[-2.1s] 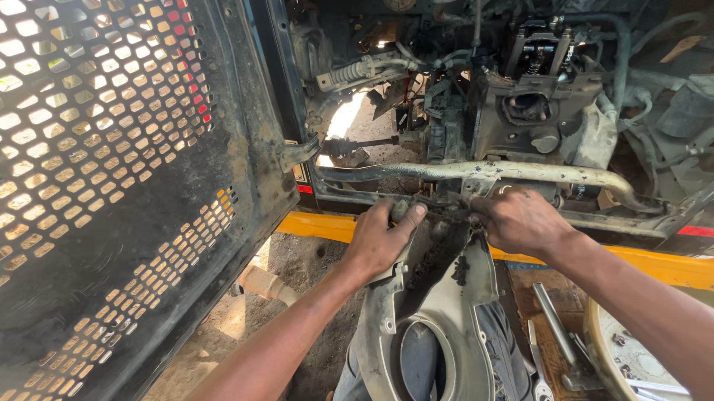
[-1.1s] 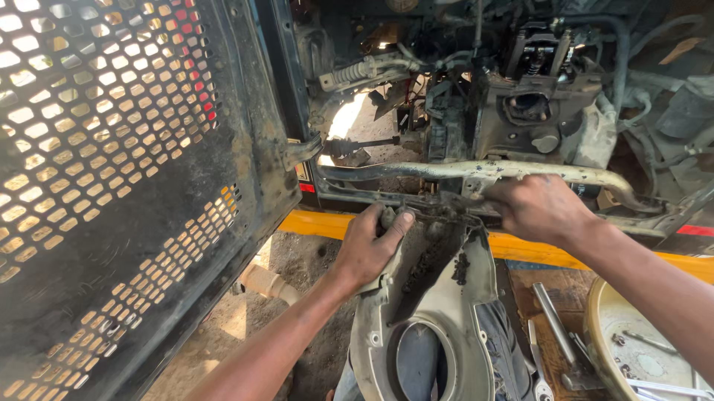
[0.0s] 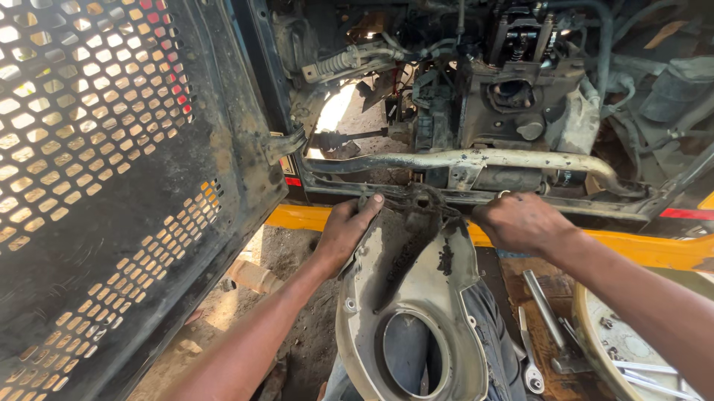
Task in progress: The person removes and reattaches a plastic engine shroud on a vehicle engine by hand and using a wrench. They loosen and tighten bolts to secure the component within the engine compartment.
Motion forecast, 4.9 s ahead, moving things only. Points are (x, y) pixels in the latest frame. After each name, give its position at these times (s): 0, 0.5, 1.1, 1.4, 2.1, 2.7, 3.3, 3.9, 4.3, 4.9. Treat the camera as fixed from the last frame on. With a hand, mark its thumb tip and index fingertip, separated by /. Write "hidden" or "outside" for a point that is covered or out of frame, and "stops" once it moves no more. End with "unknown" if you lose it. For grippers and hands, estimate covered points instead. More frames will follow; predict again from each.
grey plastic engine shroud: (411, 292) (409, 291) (409, 293) (409, 293) (402, 291) (409, 277) (416, 273) (428, 144) (427, 80) (387, 122)
thin metal scraping tool: (464, 216) (464, 212) (451, 212) (454, 211) (449, 210) (454, 181) (463, 138) hidden hidden hidden
left hand: (379, 198)/(374, 227) (373, 200)/(373, 226) (369, 200)/(371, 223) (368, 201)/(370, 220) (366, 207)/(368, 223) (347, 216)/(348, 224) (352, 210)/(352, 217) (313, 128)/(348, 133) (346, 120)/(366, 129) (346, 154)/(350, 166)
right hand: (481, 217)/(489, 221) (488, 208)/(486, 209) (460, 210)/(468, 213) (464, 205)/(472, 204) (462, 207)/(460, 202) (466, 199)/(447, 184) (466, 139)/(470, 151) (540, 128)/(509, 115) outside/(465, 2) (384, 144)/(386, 98)

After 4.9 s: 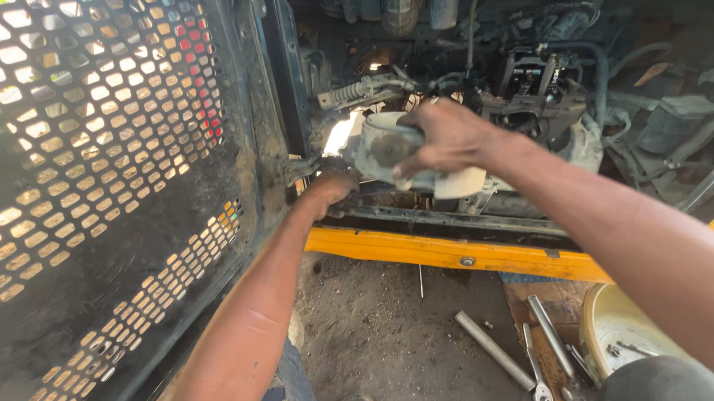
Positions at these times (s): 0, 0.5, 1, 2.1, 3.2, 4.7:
grey plastic engine shroud: (404, 154) (403, 169) (395, 160) (392, 142) (454, 131) (422, 256)
left hand: (357, 183)/(360, 194) (330, 211)/(329, 217) (335, 220)/(327, 221) (335, 223)/(323, 217) (392, 163)/(391, 176) (383, 207)/(389, 213)
right hand: (402, 174)/(401, 132) (396, 192)/(410, 174) (401, 179)/(417, 166) (383, 169)/(406, 179) (579, 101)/(530, 144) (512, 176)/(513, 156)

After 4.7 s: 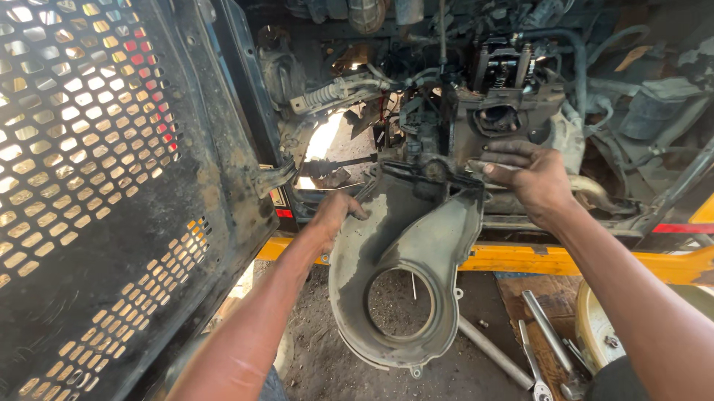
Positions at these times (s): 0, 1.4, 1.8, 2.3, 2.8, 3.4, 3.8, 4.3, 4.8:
thin metal scraping tool: (486, 167) (431, 184) (429, 179) (451, 167) (458, 158) (453, 147) (448, 159) (456, 162) (447, 166)
left hand: (361, 211)/(368, 216) (364, 220)/(371, 204) (362, 222)/(367, 198) (366, 221)/(358, 193) (377, 223)/(372, 198) (378, 224)/(373, 203) (374, 224)/(379, 203) (378, 224)/(380, 207) (370, 221)/(377, 205)
right hand: (487, 170)/(488, 150) (437, 193)/(435, 180) (439, 185)/(439, 173) (451, 172)/(458, 165) (459, 159)/(468, 152) (449, 153)/(463, 150) (450, 156)/(457, 154) (462, 159)/(469, 152) (450, 167)/(454, 161)

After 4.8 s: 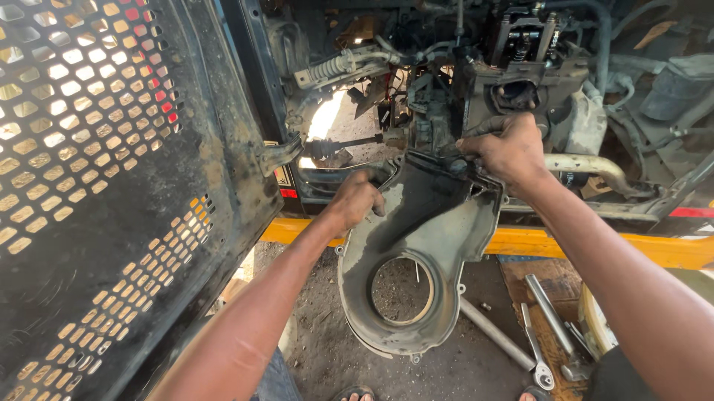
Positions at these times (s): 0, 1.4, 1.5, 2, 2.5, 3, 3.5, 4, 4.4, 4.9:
thin metal scraping tool: (463, 145) (508, 125) (476, 139) (486, 124) (489, 133) (499, 119) (494, 152) (441, 158) (409, 157) (433, 157)
left hand: (379, 202)/(386, 186) (363, 206)/(361, 181) (364, 205)/(363, 183) (363, 210)/(366, 192) (367, 211)/(372, 190) (367, 210)/(362, 187) (361, 212)/(359, 177) (374, 217)/(376, 185) (376, 214)/(375, 187) (378, 217)/(379, 190)
right hand: (467, 146)/(471, 139) (510, 126)/(508, 124) (493, 133)/(490, 130) (491, 122)/(491, 117) (493, 128)/(490, 124) (500, 125)/(494, 121) (497, 154)/(501, 146) (447, 165)/(443, 149) (419, 165)/(419, 158) (446, 166)/(443, 156)

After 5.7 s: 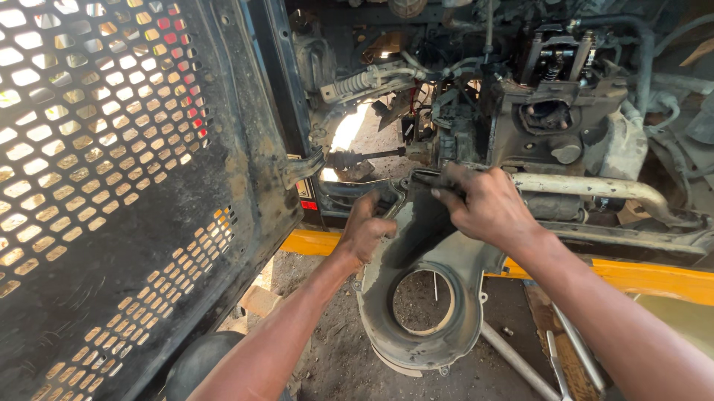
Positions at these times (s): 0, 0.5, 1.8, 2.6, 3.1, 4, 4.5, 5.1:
thin metal scraping tool: (435, 185) (431, 178) (492, 200) (490, 193) (481, 185) (516, 184) (505, 196) (506, 190)
right hand: (438, 193)/(441, 185) (435, 182)/(442, 171) (511, 212)/(507, 201) (510, 198)/(511, 182) (493, 193)/(502, 186) (528, 189)/(538, 187) (519, 197)/(513, 183) (533, 195)/(521, 183)

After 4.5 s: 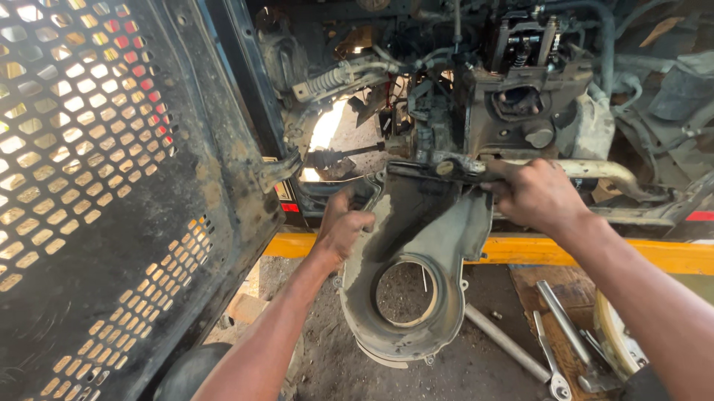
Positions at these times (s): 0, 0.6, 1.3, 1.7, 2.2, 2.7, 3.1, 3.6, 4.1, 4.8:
thin metal scraping tool: (480, 182) (480, 176) (482, 178) (485, 177) (486, 178) (483, 185) (476, 191) (487, 186) (492, 206) (498, 168)
right hand: (493, 182)/(486, 168) (506, 178)/(494, 168) (508, 185)/(503, 170) (497, 175)/(500, 164) (506, 183)/(509, 182) (495, 200)/(498, 195) (483, 212)/(494, 215) (507, 199)/(511, 186) (498, 213)/(495, 205) (508, 167)/(501, 169)

